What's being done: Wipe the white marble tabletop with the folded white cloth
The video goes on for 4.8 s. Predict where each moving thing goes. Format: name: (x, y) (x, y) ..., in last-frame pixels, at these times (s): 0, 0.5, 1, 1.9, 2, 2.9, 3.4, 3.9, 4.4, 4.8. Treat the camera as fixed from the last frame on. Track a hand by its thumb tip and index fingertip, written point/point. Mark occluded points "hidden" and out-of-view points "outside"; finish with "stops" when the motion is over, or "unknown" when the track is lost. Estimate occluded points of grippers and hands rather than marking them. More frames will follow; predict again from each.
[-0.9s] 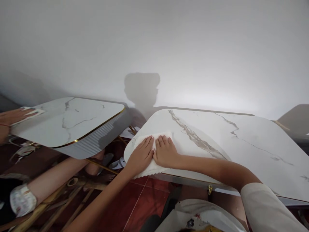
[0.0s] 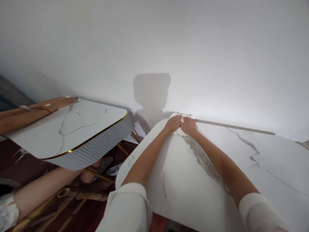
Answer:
folded white cloth: (182, 124) (188, 135) (167, 180) (187, 131) (189, 128) (183, 167) (200, 198) (204, 150) (203, 128) (212, 134)
left hand: (181, 122)/(183, 117) (186, 131)/(189, 125) (165, 176)/(168, 159) (187, 127)/(189, 123) (189, 124)/(192, 120) (182, 163)/(185, 150) (196, 191)/(195, 171) (203, 145)/(205, 138) (203, 124)/(204, 120) (212, 131)/(214, 126)
right hand: (182, 122)/(183, 118) (187, 133)/(190, 126) (167, 179)/(170, 162) (189, 129)/(189, 123) (192, 126)/(192, 121) (185, 167)/(187, 152) (202, 197)/(199, 174) (207, 147)/(205, 141) (206, 125)/(205, 121) (214, 133)/(215, 126)

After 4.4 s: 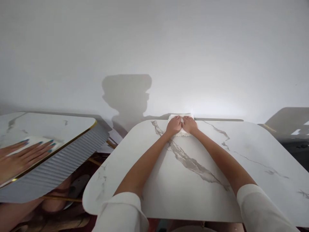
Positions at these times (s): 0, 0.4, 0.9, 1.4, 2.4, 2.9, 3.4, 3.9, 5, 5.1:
folded white cloth: (182, 124) (190, 129) (174, 165) (189, 197) (183, 124) (194, 130) (176, 165) (197, 197) (190, 123) (192, 125)
left hand: (180, 121)/(182, 117) (189, 127)/(191, 121) (173, 161)/(176, 148) (186, 190)/(189, 169) (182, 120)/(184, 117) (192, 127)/(194, 122) (175, 161)/(177, 148) (192, 188)/(195, 167) (188, 119)/(190, 117) (190, 121)/(192, 118)
right hand: (183, 121)/(183, 118) (191, 127)/(192, 121) (175, 164)/(177, 150) (192, 193)/(188, 172) (185, 122)/(185, 119) (194, 129)/(195, 123) (177, 165)/(178, 151) (199, 193)/(195, 172) (191, 122)/(190, 117) (193, 123)/(193, 118)

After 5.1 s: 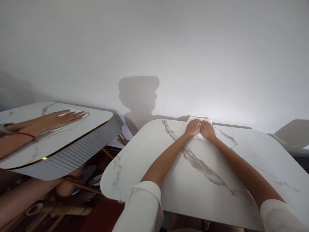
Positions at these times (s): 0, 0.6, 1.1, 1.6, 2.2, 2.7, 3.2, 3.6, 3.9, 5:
folded white cloth: (200, 128) (188, 169) (209, 185) (201, 137) (211, 132) (201, 164) (216, 204) (229, 169) (216, 143) (219, 145)
left hand: (199, 124)/(201, 121) (187, 164)/(190, 152) (208, 182)/(208, 161) (200, 132)/(203, 128) (210, 128)/(212, 124) (201, 161)/(204, 150) (214, 199)/(216, 176) (228, 166)/(229, 153) (215, 139)/(217, 133) (218, 143)/(220, 136)
right hand: (201, 126)/(201, 121) (190, 166)/(190, 153) (215, 181)/(208, 164) (204, 134)/(202, 128) (213, 129)/(212, 124) (203, 165)/(204, 151) (221, 202)/(215, 179) (232, 167)/(227, 154) (218, 142)/(215, 134) (221, 145)/(220, 137)

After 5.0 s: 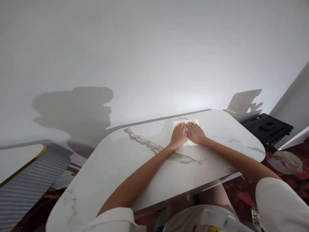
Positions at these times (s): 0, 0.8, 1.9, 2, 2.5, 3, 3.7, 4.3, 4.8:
folded white cloth: (187, 132) (209, 156) (195, 116) (198, 118) (202, 147) (221, 159) (197, 119) (207, 118) (214, 144)
left hand: (185, 130)/(186, 124) (207, 153)/(204, 140) (195, 115)/(195, 112) (198, 117)/(198, 112) (202, 145)/(203, 135) (220, 156)/(217, 142) (197, 117)/(196, 112) (209, 116)/(207, 111) (214, 143)/(212, 132)
right hand: (188, 131)/(186, 124) (210, 152)/(204, 142) (197, 115)/(194, 111) (200, 117)/(197, 112) (204, 146)/(201, 136) (223, 156)/(215, 143) (198, 118)/(195, 113) (210, 117)/(206, 112) (217, 142)/(212, 133)

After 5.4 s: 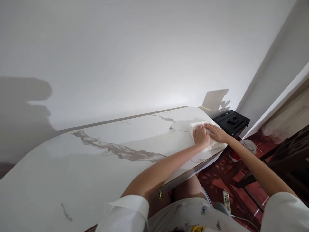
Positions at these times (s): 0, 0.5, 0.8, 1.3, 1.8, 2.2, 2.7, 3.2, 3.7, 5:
folded white cloth: (207, 137) (182, 115) (184, 111) (202, 115) (217, 133) (190, 157) (82, 211) outside (46, 154) (26, 227)
left hand: (204, 132)/(204, 126) (182, 112)/(184, 109) (185, 109)/(185, 107) (203, 113)/(202, 108) (218, 130)/(216, 123) (188, 155)/(190, 143) (72, 205)/(90, 180) outside/(12, 190) (37, 147)/(53, 138) (8, 225)/(36, 194)
right hand: (208, 133)/(202, 126) (186, 113)/(182, 109) (187, 110)/(183, 106) (206, 115)/(201, 110) (221, 133)/(215, 125) (193, 156)/(186, 144) (68, 224)/(83, 185) outside (36, 152)/(45, 139) outside/(21, 200)

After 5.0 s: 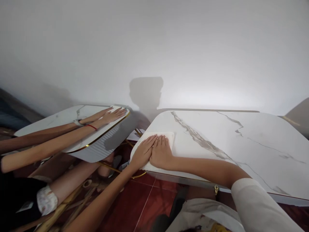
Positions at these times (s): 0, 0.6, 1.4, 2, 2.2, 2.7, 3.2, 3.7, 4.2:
folded white cloth: (156, 151) (176, 132) (190, 114) (185, 139) (182, 153) (209, 154) (200, 122) (204, 114) (221, 123)
left hand: (153, 146)/(159, 138) (174, 126)/(178, 121) (188, 111)/(191, 108) (183, 134)/(188, 128) (181, 148)/(184, 139) (208, 148)/(209, 138) (201, 118)/(203, 115) (205, 111)/(207, 111) (222, 120)/(223, 116)
right hand: (151, 153)/(157, 137) (174, 131)/(175, 122) (188, 113)/(189, 109) (184, 139)/(187, 128) (181, 154)/(183, 140) (209, 153)/(206, 140) (200, 121)/(199, 116) (205, 114)/(204, 109) (222, 122)/(220, 116)

